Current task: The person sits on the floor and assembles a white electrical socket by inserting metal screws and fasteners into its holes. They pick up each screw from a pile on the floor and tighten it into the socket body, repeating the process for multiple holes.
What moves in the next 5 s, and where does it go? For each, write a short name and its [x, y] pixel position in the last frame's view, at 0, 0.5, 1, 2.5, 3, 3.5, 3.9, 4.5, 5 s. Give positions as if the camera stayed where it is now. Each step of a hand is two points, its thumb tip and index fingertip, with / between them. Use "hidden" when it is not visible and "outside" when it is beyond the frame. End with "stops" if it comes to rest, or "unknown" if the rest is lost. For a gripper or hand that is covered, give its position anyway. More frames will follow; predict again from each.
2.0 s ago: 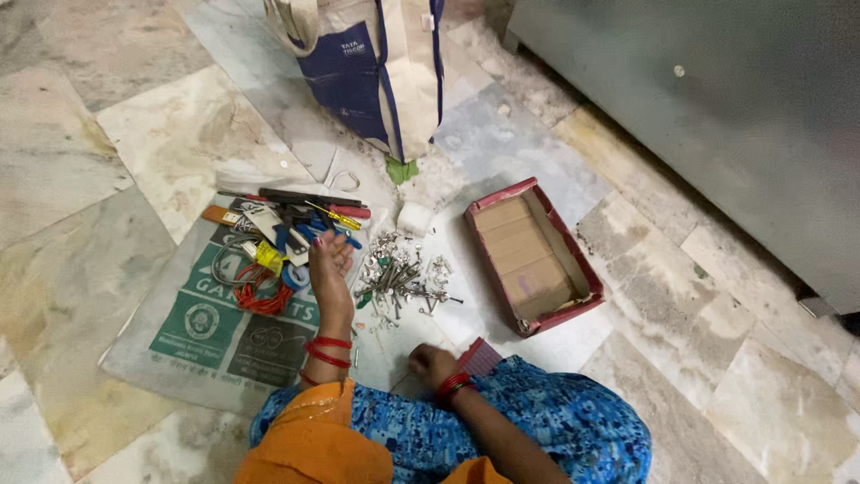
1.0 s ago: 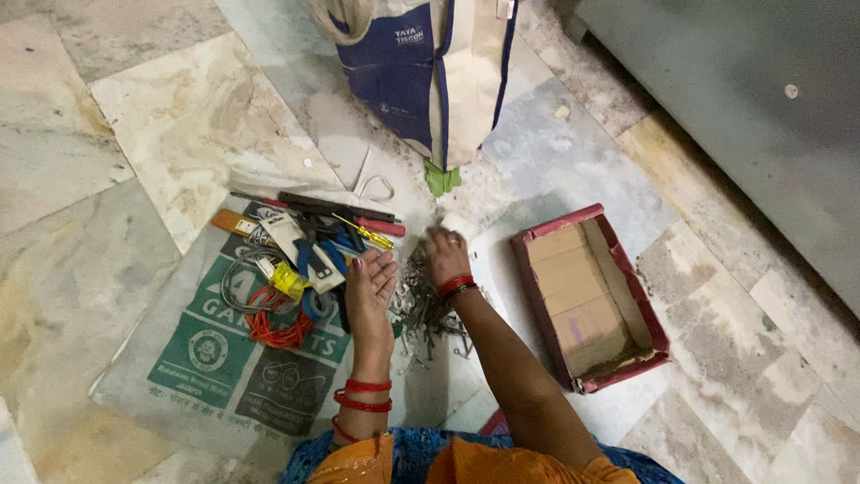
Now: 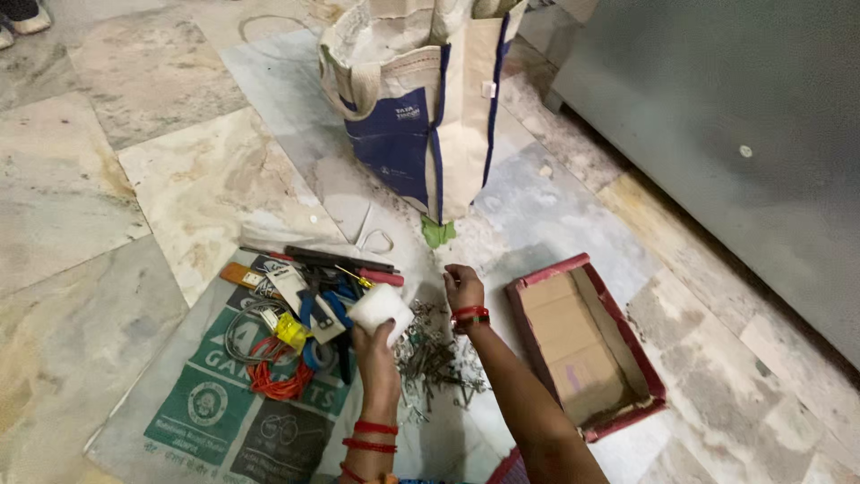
white socket block: [380, 312] [395, 303] [409, 298] [415, 305] [389, 295] [371, 300] [381, 302] [380, 298] [372, 294]
small metal screw: hidden hidden [436, 278] [419, 300] [373, 290] [354, 299] [365, 299] [363, 292] [357, 291]
left hand: [389, 322]/[369, 306] [400, 316]/[389, 298] [417, 317]/[391, 294] [425, 325]/[395, 302] [398, 315]/[377, 295] [382, 319]/[359, 296] [390, 319]/[372, 297] [389, 316]/[369, 298] [383, 313]/[364, 297]
right hand: [446, 274]/[447, 267] [433, 256]/[433, 253] [445, 288]/[447, 283] [426, 309]/[424, 305] [469, 293]/[470, 286] [433, 310]/[430, 306] [429, 315]/[433, 310] [472, 320]/[472, 313] [459, 354]/[452, 340]

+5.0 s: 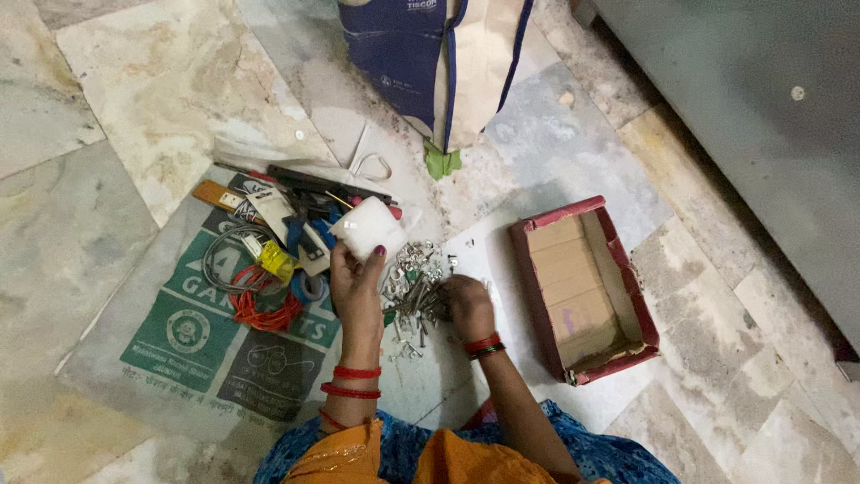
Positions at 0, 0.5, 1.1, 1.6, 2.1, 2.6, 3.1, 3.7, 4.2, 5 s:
white socket block: [368, 229] [373, 231] [373, 230] [375, 229] [379, 233] [379, 230] [388, 235] [407, 243] [413, 248] [386, 239]
pile of metal screws and fasteners: [419, 293] [418, 288] [424, 292] [413, 301] [417, 302] [423, 299] [425, 326] stops
small metal screw: [351, 225] [357, 223] [358, 222] [359, 222] [363, 226] [362, 224] [375, 228] [405, 236] [419, 239] hidden
left hand: [381, 252]/[358, 231] [385, 251]/[359, 229] [386, 252]/[363, 230] [388, 252]/[362, 231] [392, 253]/[367, 230] [390, 253]/[365, 233] [397, 257]/[377, 236] [412, 264]/[392, 233] [422, 267]/[397, 235] [395, 256]/[372, 234]
right hand: [454, 295]/[448, 280] [446, 307]/[439, 293] [428, 317]/[426, 311] [423, 303]/[423, 285] [422, 312]/[423, 304] [411, 295]/[401, 286] [408, 304]/[406, 298] [447, 254]/[456, 245] [434, 246]/[444, 238] [468, 239]/[479, 229]

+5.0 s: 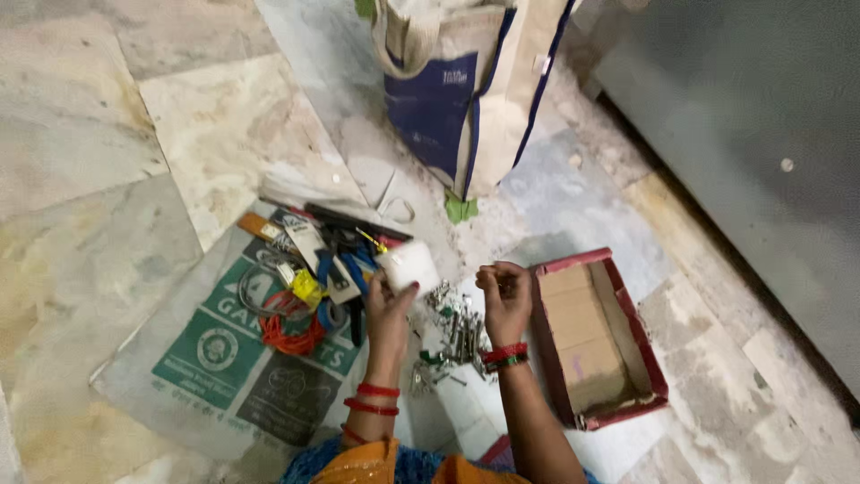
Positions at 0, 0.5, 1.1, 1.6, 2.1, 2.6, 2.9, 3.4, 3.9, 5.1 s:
white socket block: [408, 269] [402, 265] [405, 267] [415, 269] [418, 270] [427, 275] [429, 276] [431, 275] [418, 271] [392, 256]
pile of metal screws and fasteners: [456, 336] [456, 336] [456, 336] [456, 336] [456, 336] [456, 336] [456, 336] [456, 336] [456, 336] [457, 300]
small metal screw: hidden hidden [429, 310] [427, 283] [427, 277] [448, 266] [445, 266] [441, 267] hidden hidden
left hand: [416, 284]/[395, 263] [410, 283]/[386, 261] [411, 285]/[391, 264] [422, 290]/[407, 269] [421, 289]/[413, 270] [428, 295]/[416, 269] [429, 295]/[418, 268] [434, 297]/[418, 271] [419, 290]/[406, 271] [399, 278]/[381, 258]
right hand: [483, 273]/[494, 265] [430, 318]/[428, 312] [432, 314]/[435, 308] [432, 285]/[438, 280] [434, 287]/[434, 277] [454, 271]/[455, 265] [448, 271]/[452, 265] [447, 270]/[451, 264] [472, 268]/[467, 262] [447, 332]/[445, 318]

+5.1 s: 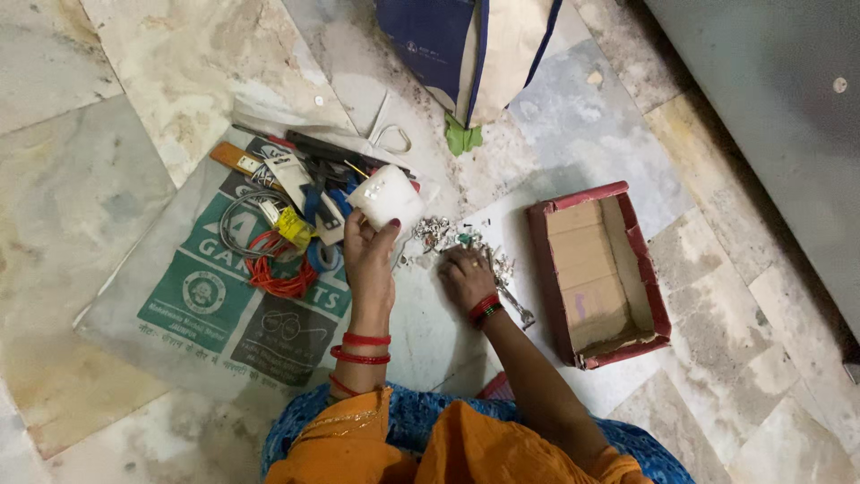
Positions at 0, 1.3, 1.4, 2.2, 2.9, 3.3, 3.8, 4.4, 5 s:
white socket block: [386, 198] [391, 204] [391, 204] [403, 208] [445, 233] [449, 237] [447, 236] [449, 241] [444, 235]
pile of metal screws and fasteners: [461, 253] [479, 306] stops
small metal screw: hidden hidden hidden [449, 241] [480, 226] [482, 226] hidden hidden hidden
left hand: [394, 223]/[373, 200] [400, 229]/[377, 204] [400, 229]/[378, 204] [408, 229]/[387, 205] [439, 257]/[433, 219] [440, 264]/[437, 219] [438, 261]/[432, 217] [441, 267]/[438, 219] [436, 263]/[431, 222]
right hand: [445, 276]/[443, 262] [435, 248]/[430, 241] [438, 250]/[437, 245] [466, 251]/[456, 238] [473, 247]/[481, 232] [475, 248]/[489, 233] [467, 254]/[473, 239] [474, 253]/[480, 240] [475, 254]/[482, 241]

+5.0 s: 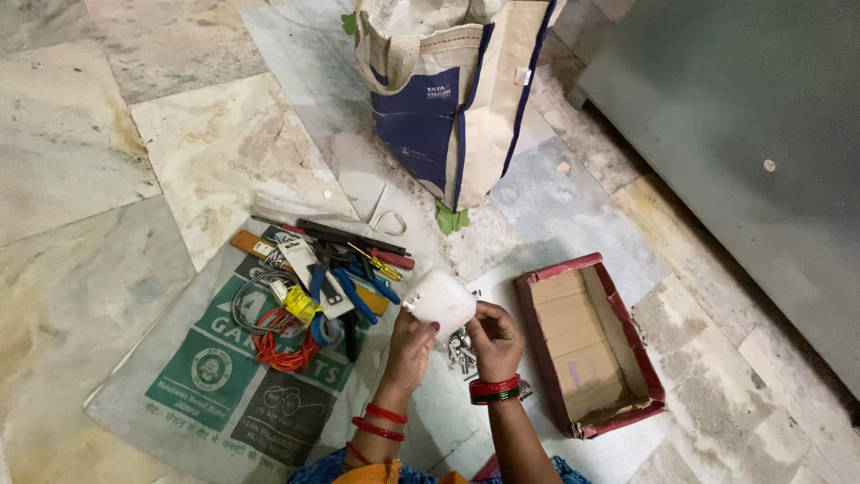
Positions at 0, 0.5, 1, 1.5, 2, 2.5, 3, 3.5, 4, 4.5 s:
white socket block: [439, 301] [438, 304] [444, 307] [444, 307] [438, 300] [449, 303] [452, 305] [457, 309] [456, 309] [449, 310]
left hand: [433, 326]/[428, 290] [431, 326]/[429, 288] [436, 327]/[437, 292] [434, 328]/[436, 294] [434, 327]/[424, 290] [449, 328]/[437, 299] [451, 330]/[439, 294] [452, 333]/[444, 299] [452, 334]/[443, 296] [450, 333]/[437, 301]
right hand: [469, 318]/[474, 306] [470, 320]/[474, 308] [478, 316]/[479, 308] [474, 323]/[476, 307] [490, 314]/[487, 306] [483, 318]/[479, 309] [484, 317]/[480, 308] [485, 318]/[485, 310] [487, 317]/[488, 312] [503, 306]/[498, 306]

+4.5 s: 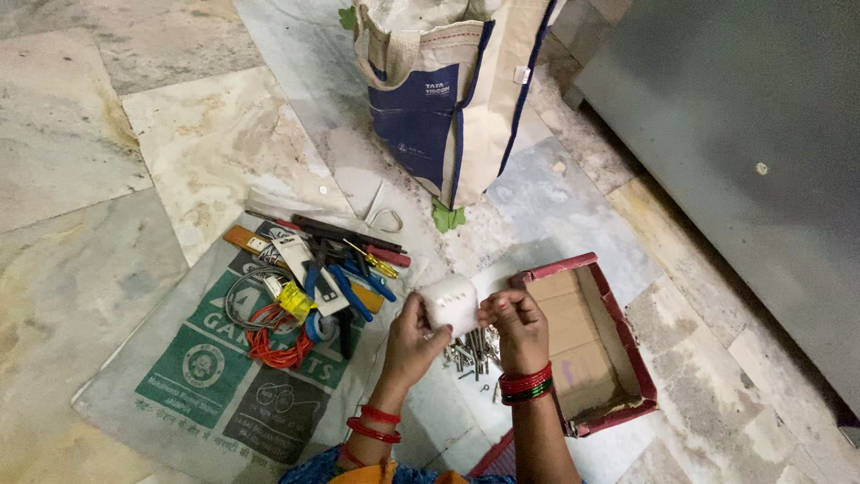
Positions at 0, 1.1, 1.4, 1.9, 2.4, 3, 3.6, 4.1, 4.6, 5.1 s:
white socket block: [449, 305] [383, 276] [387, 276] [425, 289] [427, 292] [430, 293] [437, 300] [410, 286] [372, 276] [376, 277]
left hand: [449, 328]/[437, 295] [387, 295]/[369, 273] [391, 298]/[376, 277] [425, 312]/[407, 276] [430, 317]/[414, 277] [431, 318]/[416, 279] [435, 326]/[426, 283] [408, 307]/[392, 278] [375, 296]/[361, 279] [379, 297]/[360, 276]
right hand: [503, 302]/[498, 302] [418, 299]/[417, 294] [434, 301]/[429, 292] [469, 289]/[464, 278] [465, 291]/[461, 280] [465, 291]/[464, 282] [467, 297]/[472, 291] [498, 277]/[484, 273] [423, 301]/[420, 294] [414, 305]/[406, 300]

